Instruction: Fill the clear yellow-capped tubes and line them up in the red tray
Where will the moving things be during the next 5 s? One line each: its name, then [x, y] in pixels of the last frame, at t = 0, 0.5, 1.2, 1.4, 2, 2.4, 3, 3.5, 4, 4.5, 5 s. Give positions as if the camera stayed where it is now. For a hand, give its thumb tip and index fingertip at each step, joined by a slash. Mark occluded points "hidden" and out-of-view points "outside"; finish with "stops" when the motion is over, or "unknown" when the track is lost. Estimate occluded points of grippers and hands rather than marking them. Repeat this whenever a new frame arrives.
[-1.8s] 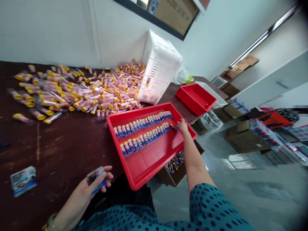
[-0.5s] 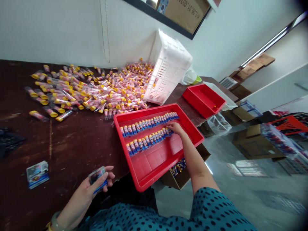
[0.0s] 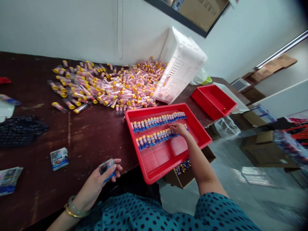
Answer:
stack of blue printed label sleeves: [108, 169] [87, 176] [75, 178] [78, 177] [74, 179] [79, 179] [82, 181] [95, 177] [111, 171] [116, 164] [103, 164]
clear yellow-capped tube: hidden hidden [112, 118] [110, 127] [103, 159] [106, 149] [106, 159] [112, 169] [123, 166] [173, 128] [188, 127]
clear yellow-capped tube: hidden hidden [106, 122] [120, 128] stops
left hand: [117, 164]/[120, 160] [97, 168]/[102, 167] [85, 171]/[88, 168] [87, 170]/[90, 167] [89, 172]/[91, 170] [94, 175]/[94, 176] [99, 181]/[95, 176] [108, 176]/[112, 169] [123, 170]/[124, 166] [125, 159]/[127, 156] [112, 159]/[113, 158]
right hand: [171, 127]/[168, 126] [108, 114]/[110, 111] [109, 127]/[106, 121] [110, 135]/[108, 130] [89, 171]/[94, 166] [97, 158]/[99, 154] [106, 157]/[108, 147] [108, 175]/[111, 164] [124, 166]/[123, 161] [175, 124]/[172, 123] [182, 114]/[179, 115]

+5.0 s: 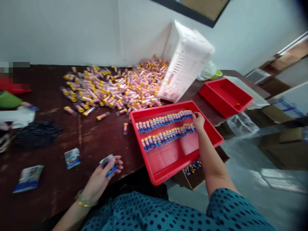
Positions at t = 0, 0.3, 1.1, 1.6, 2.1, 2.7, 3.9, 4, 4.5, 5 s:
stack of blue printed label sleeves: [109, 165] [106, 167] [71, 177] [90, 174] [92, 177] [92, 176] [113, 172] [117, 169] [115, 167] [129, 165]
clear yellow-capped tube: [103, 116] [103, 116] [95, 159] [113, 152] [122, 147] [119, 150] [125, 169] [132, 161] [200, 124] [200, 126]
clear yellow-capped tube: [126, 128] [122, 132] [105, 147] [123, 146] [128, 145] [127, 140] [135, 168] [145, 160] [172, 142] [188, 131]
left hand: [117, 160]/[119, 159] [115, 161]/[118, 161] [87, 170]/[85, 168] [104, 172]/[102, 172] [106, 171]/[103, 172] [106, 178]/[101, 175] [123, 168]/[127, 167] [125, 166]/[129, 163] [124, 166]/[124, 158] [138, 163]/[138, 163]
right hand: [188, 112]/[185, 113] [123, 130]/[122, 130] [97, 154]/[97, 156] [114, 152]/[112, 148] [119, 152]/[118, 149] [117, 147]/[118, 143] [126, 171]/[127, 167] [136, 162]/[137, 160] [200, 120]/[201, 120] [185, 130]/[184, 129]

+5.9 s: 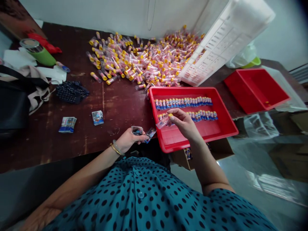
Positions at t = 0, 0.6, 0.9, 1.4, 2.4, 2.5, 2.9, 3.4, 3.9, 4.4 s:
stack of blue printed label sleeves: [138, 132] [140, 133] [145, 133] [151, 130] [140, 129] [138, 128] [131, 131] [88, 140] [85, 132] [99, 132]
clear yellow-capped tube: [165, 121] [157, 128] [155, 132] [160, 130] [225, 114] [223, 114] [216, 116] stops
clear yellow-capped tube: hidden hidden hidden hidden hidden hidden hidden hidden [101, 78] [122, 100]
clear yellow-capped tube: hidden hidden hidden hidden hidden hidden hidden [122, 92] [129, 100] [129, 100]
left hand: [150, 138]/[144, 136] [152, 138]/[148, 137] [156, 133]/[155, 135] [161, 131]/[160, 131] [148, 129]/[147, 126] [147, 129]/[146, 126] [138, 128]/[140, 129] [95, 132]/[101, 134] [89, 125]/[97, 128] [105, 127]/[108, 128]
right hand: [169, 118]/[168, 114] [161, 124]/[160, 118] [156, 135]/[157, 129] [161, 132]/[162, 126] [226, 114]/[223, 111] [224, 113]/[221, 110] [161, 93]/[158, 92] [121, 88]/[123, 89] [108, 84]/[104, 82] [122, 98]/[122, 96]

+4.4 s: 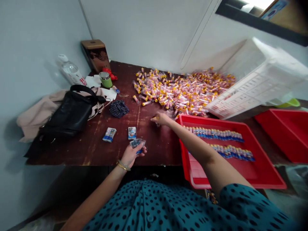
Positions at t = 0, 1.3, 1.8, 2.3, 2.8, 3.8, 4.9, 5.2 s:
stack of blue printed label sleeves: [138, 146] [156, 153] [159, 155] [165, 155] [172, 157] [171, 160] [173, 154] [169, 152]
clear yellow-capped tube: [155, 119] [181, 148] [182, 151] [185, 153] [183, 159] [198, 170] hidden hidden
clear yellow-capped tube: [158, 123] [193, 144] [192, 148] [195, 150] [190, 161] [203, 164] [202, 156] [186, 155]
left hand: [145, 143]/[144, 144] [167, 158]/[162, 159] [171, 160]/[166, 160] [175, 160]/[172, 159] [182, 159]/[180, 157] [179, 161]/[178, 162] [185, 156]/[181, 156] [180, 154]/[177, 153]
right hand: [156, 118]/[156, 116] [185, 143]/[183, 139] [183, 147]/[184, 145] [186, 151]/[186, 149] [181, 161]/[180, 156] [196, 162]/[195, 161] [198, 155]/[194, 149] [182, 154]/[181, 154]

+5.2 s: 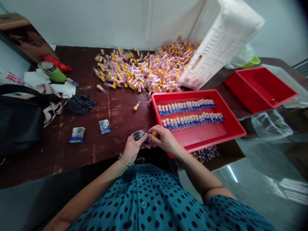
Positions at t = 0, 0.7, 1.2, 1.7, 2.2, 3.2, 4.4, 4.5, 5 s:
stack of blue printed label sleeves: [139, 136] [135, 139] [140, 142] [144, 142] [142, 141] [115, 142] [117, 135] [114, 136] [117, 137]
clear yellow-capped tube: [154, 135] [160, 127] [153, 136] [152, 141] [175, 130] [172, 144] stops
clear yellow-capped tube: [137, 105] [137, 105] [137, 105] [137, 105] [137, 105] hidden [130, 126] [131, 123] [127, 129]
left hand: [149, 135]/[148, 135] [147, 143]/[141, 142] [150, 142]/[150, 142] [152, 142]/[153, 140] [150, 140]/[152, 138] [123, 137]/[125, 141] [125, 131]/[125, 131] [123, 132]/[123, 131] [127, 136]/[127, 136]
right hand: [151, 135]/[150, 135] [165, 123]/[162, 119] [156, 132]/[156, 129] [153, 144]/[153, 138] [175, 129]/[175, 125] [136, 103]/[136, 103] [135, 127]/[131, 123] [133, 126]/[128, 123] [130, 128]/[129, 129]

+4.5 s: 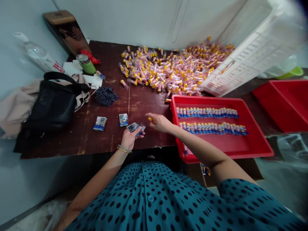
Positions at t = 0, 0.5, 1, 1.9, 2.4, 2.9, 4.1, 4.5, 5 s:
stack of blue printed label sleeves: [134, 129] [137, 131] [139, 132] [154, 137] [157, 136] [165, 140] [165, 140] [169, 140] [173, 141]
clear yellow-capped tube: [151, 119] [150, 125] [155, 123] [162, 135] [193, 127] [198, 148] [198, 148] hidden hidden
clear yellow-capped tube: hidden [158, 124] [169, 118] [174, 137] [206, 128] [205, 135] [183, 131] [181, 139] [182, 142]
left hand: [143, 127]/[142, 126] [147, 131]/[146, 131] [151, 135]/[147, 135] [164, 139]/[163, 136] [165, 134]/[165, 135] [175, 140]/[172, 141] [176, 147]/[170, 146] [179, 144]/[176, 143] [183, 144]/[180, 144]
right hand: [151, 123]/[146, 119] [151, 125]/[149, 125] [159, 117]/[162, 115] [164, 136]/[163, 133] [193, 127]/[193, 123] [199, 134]/[197, 133] [187, 125]/[182, 119] [182, 138]/[183, 136] [184, 143]/[184, 141]

